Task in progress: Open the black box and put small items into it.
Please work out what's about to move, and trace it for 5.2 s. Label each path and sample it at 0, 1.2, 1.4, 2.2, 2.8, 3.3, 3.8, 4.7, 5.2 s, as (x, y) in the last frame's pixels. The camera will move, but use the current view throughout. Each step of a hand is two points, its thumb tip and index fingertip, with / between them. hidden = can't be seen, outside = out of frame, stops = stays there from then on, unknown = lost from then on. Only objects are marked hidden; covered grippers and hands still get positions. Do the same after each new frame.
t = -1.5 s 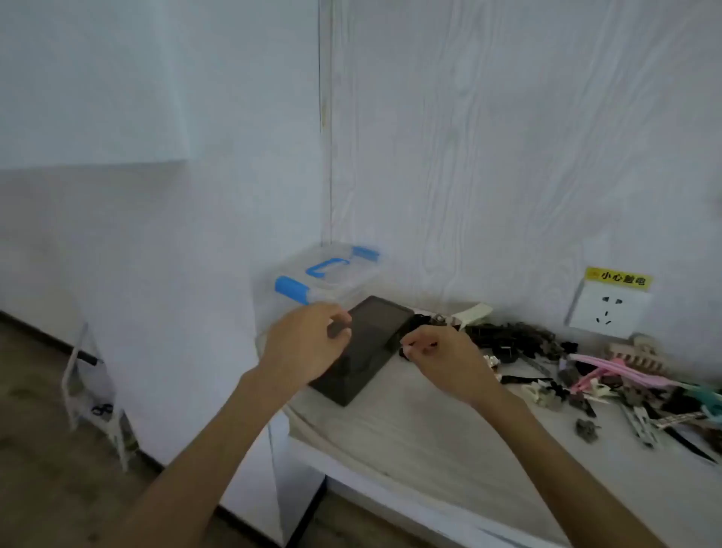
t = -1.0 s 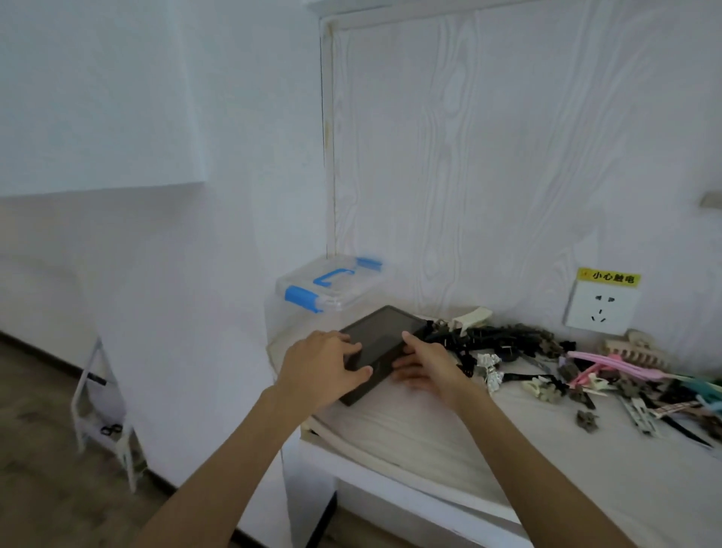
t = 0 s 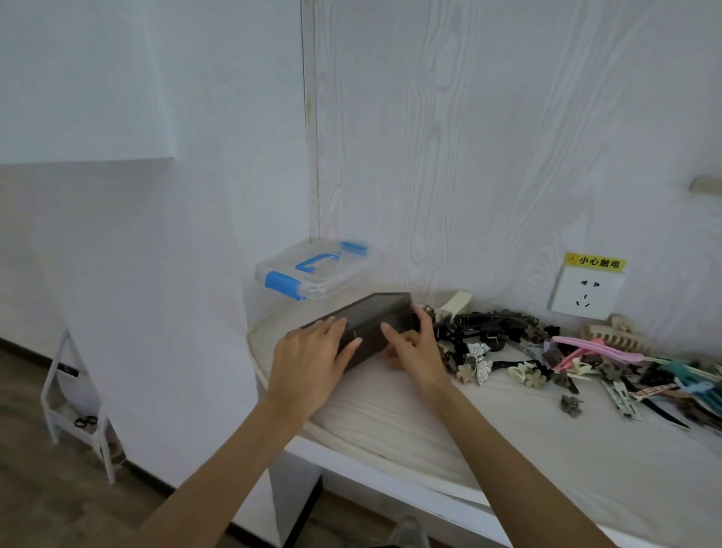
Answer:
black translucent hinged box: (363, 328) (352, 333) (358, 336) (330, 357) (355, 354) (380, 352) stops
small black claw clips: hidden hidden hidden hidden hidden hidden (400, 321) (392, 314) (384, 329)
small dark claw clips: hidden hidden hidden hidden hidden hidden (467, 315) (435, 300) (475, 310)
left hand: (358, 346)/(343, 334) (350, 312)/(343, 301) (353, 337)/(344, 320) (340, 399)/(306, 347) (351, 385)/(279, 313) (405, 279)/(421, 275) (412, 326)/(414, 306) (411, 319)/(420, 311) (386, 381)/(395, 367)
right hand: (382, 327)/(405, 307) (381, 370)/(370, 319) (391, 374)/(370, 335) (333, 391)/(318, 341) (365, 267)/(361, 258) (412, 312)/(412, 290) (464, 331)/(445, 305) (422, 300)/(422, 297) (448, 322)/(426, 318)

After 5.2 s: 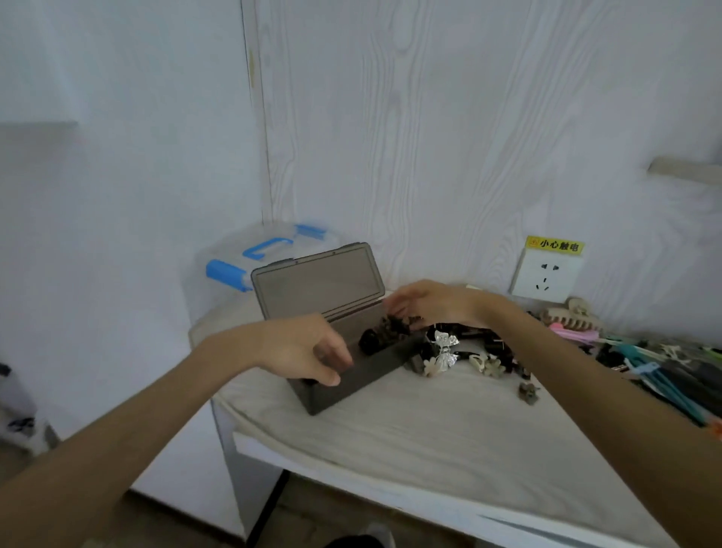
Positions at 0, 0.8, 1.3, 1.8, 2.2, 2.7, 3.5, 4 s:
black translucent hinged box: (350, 356) (362, 333) (375, 341) (402, 308) (402, 298) stops
silver butterfly clip: (444, 350) (444, 350) (444, 350) (444, 350) (444, 350) (444, 350) (462, 349) (511, 373)
small black claw clips: (337, 322) (322, 351) hidden hidden hidden hidden hidden hidden
small black claw clip: hidden hidden hidden (469, 301) (481, 274) (458, 284) hidden hidden
small brown flower clip: hidden (416, 369) (416, 369) (416, 369) (416, 369) (402, 304) hidden hidden
small beige and black clips: (430, 367) (430, 367) (430, 367) (430, 367) (430, 367) (430, 367) (435, 363) (435, 353)
left hand: (339, 380)/(350, 363) (385, 331)/(363, 243) (374, 363)/(377, 275) (393, 339)/(406, 261) (432, 309)/(422, 277) (416, 311)/(414, 308) (450, 383)/(436, 360) (455, 363)/(458, 343)
right hand: (408, 312)/(385, 307) (400, 301)/(375, 301) (429, 324)/(414, 321) (459, 300)/(457, 292) (475, 267)/(471, 260) (459, 273)/(453, 267) (451, 346)/(451, 344) (476, 347)/(473, 321)

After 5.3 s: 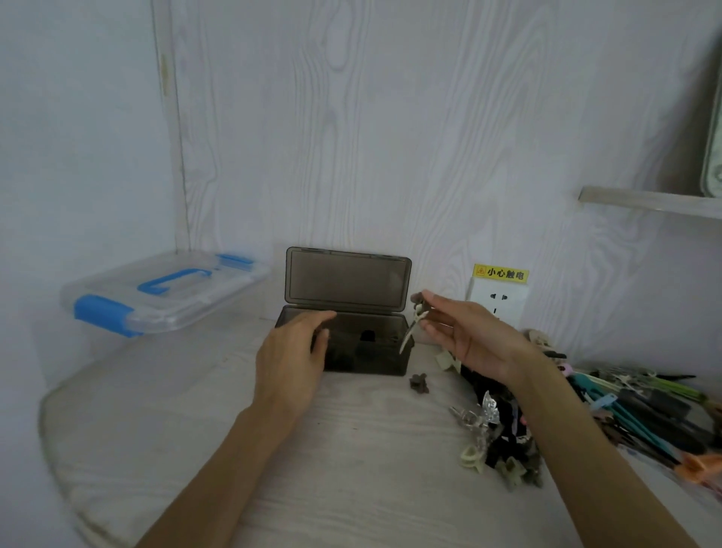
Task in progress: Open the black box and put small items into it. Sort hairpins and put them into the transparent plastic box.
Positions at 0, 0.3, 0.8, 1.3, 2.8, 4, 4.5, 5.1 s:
silver butterfly clip: (483, 416) (483, 416) (483, 416) (483, 416) (459, 393) stops
long yellow hair clip: (411, 331) (386, 319) (390, 407) hidden hidden (388, 414) stops
small cream claw clip: (470, 458) (470, 458) (470, 458) (470, 458) (470, 458) (414, 353) (314, 323) (287, 353)
left hand: (326, 328)/(332, 306) (382, 338)/(380, 320) (394, 390)/(389, 380) (429, 377)/(437, 360) (471, 400)/(442, 398) (429, 363)/(417, 356) (325, 322)/(304, 304) (548, 479)/(530, 425)
right hand: (424, 294)/(408, 298) (396, 289)/(379, 293) (419, 298)/(413, 300) (422, 354)/(415, 348) (543, 440)/(534, 421) (523, 433)/(527, 398) (364, 322)/(367, 286) (530, 392)/(516, 376)

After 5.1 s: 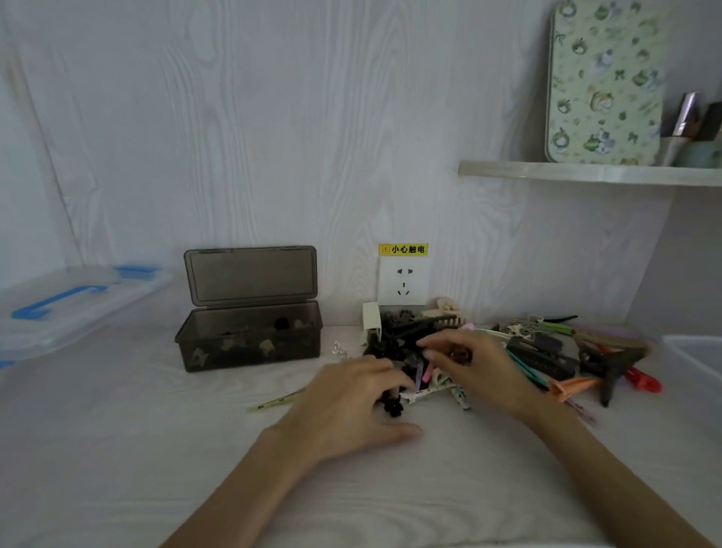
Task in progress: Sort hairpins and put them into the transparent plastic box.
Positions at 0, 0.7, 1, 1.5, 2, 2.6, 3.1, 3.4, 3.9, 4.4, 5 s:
small black hair clip: (391, 402) (274, 308) (245, 325) hidden hidden hidden hidden hidden hidden hidden hidden
long pink hair clip: (455, 333) (455, 333) (455, 333) hidden hidden (441, 339) (442, 341) (452, 334) (460, 332) (452, 333) (440, 343)
left hand: (428, 425)/(421, 382) (289, 313)/(281, 297) (252, 319)/(252, 312) (378, 326)/(389, 320) (353, 327)/(365, 324) (454, 364)/(449, 353) (433, 372)/(431, 362) (443, 335)/(452, 317) (443, 358)/(448, 349) (447, 324)/(451, 315) (253, 294)/(257, 292)
right hand: (425, 353)/(413, 341) (406, 342)/(401, 324) (285, 306)/(289, 291) (427, 323)/(418, 320) (435, 314)/(422, 318) (434, 373)/(434, 353) (441, 371)/(439, 341) (451, 356)/(451, 344) (475, 321)/(473, 311) (466, 322)/(464, 310) (306, 299)/(308, 277)

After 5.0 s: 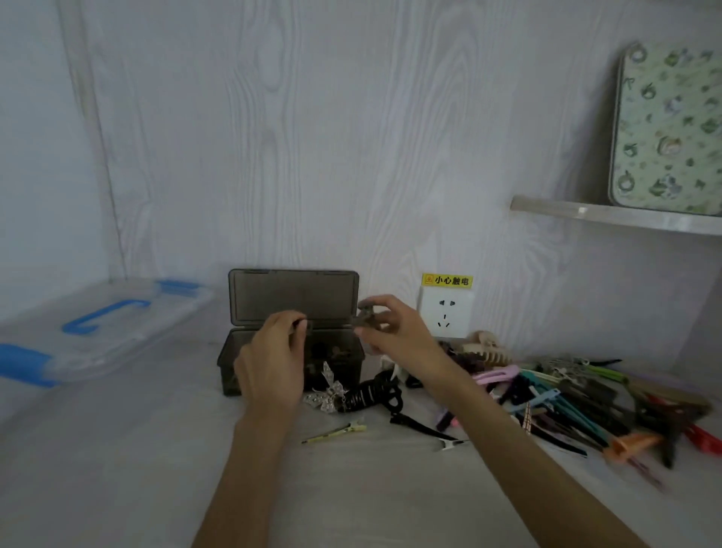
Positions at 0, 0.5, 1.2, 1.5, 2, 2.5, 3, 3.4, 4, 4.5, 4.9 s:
large black claw clip: (426, 369) (426, 369) (443, 418) (445, 403) (479, 412) (488, 427) (488, 427) (474, 406) (428, 411) stops
left hand: (300, 320)/(301, 317) (340, 321)/(344, 315) (435, 377)/(434, 376) (422, 420)/(425, 385) (427, 435)/(420, 409) (415, 416)/(410, 395) (418, 411)/(412, 394) (401, 359)/(397, 344) (292, 331)/(289, 314) (394, 349)/(412, 329) (421, 363)/(422, 356)
right hand: (355, 330)/(356, 307) (438, 340)/(422, 331) (467, 363)/(450, 376) (462, 423)/(439, 394) (492, 439)/(463, 405) (428, 435)/(436, 412) (439, 427)/(439, 423) (422, 373)/(419, 372) (320, 324)/(323, 324) (477, 342)/(459, 333) (463, 381)/(444, 356)

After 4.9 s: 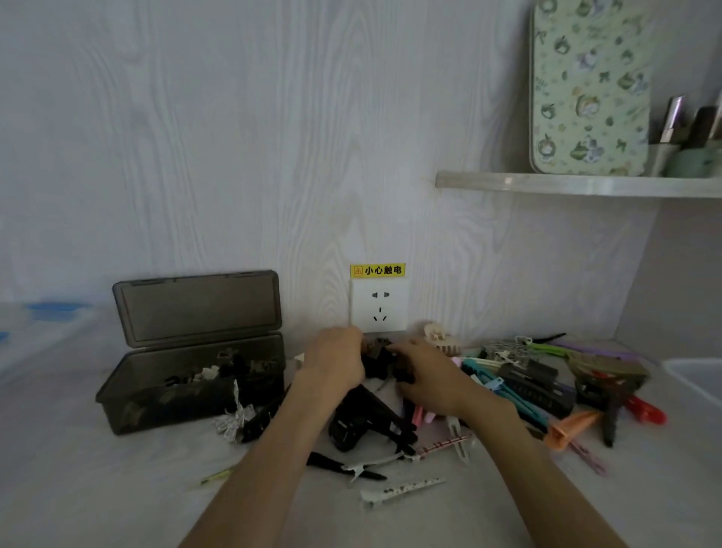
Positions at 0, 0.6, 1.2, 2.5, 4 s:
left hand: (357, 364)/(359, 356) (356, 368)/(360, 350) (237, 343)/(240, 317) (329, 350)/(336, 340) (197, 333)/(210, 317)
right hand: (400, 378)/(380, 353) (399, 322)/(396, 314) (269, 316)/(266, 317) (396, 361)/(370, 342) (243, 344)/(238, 323)

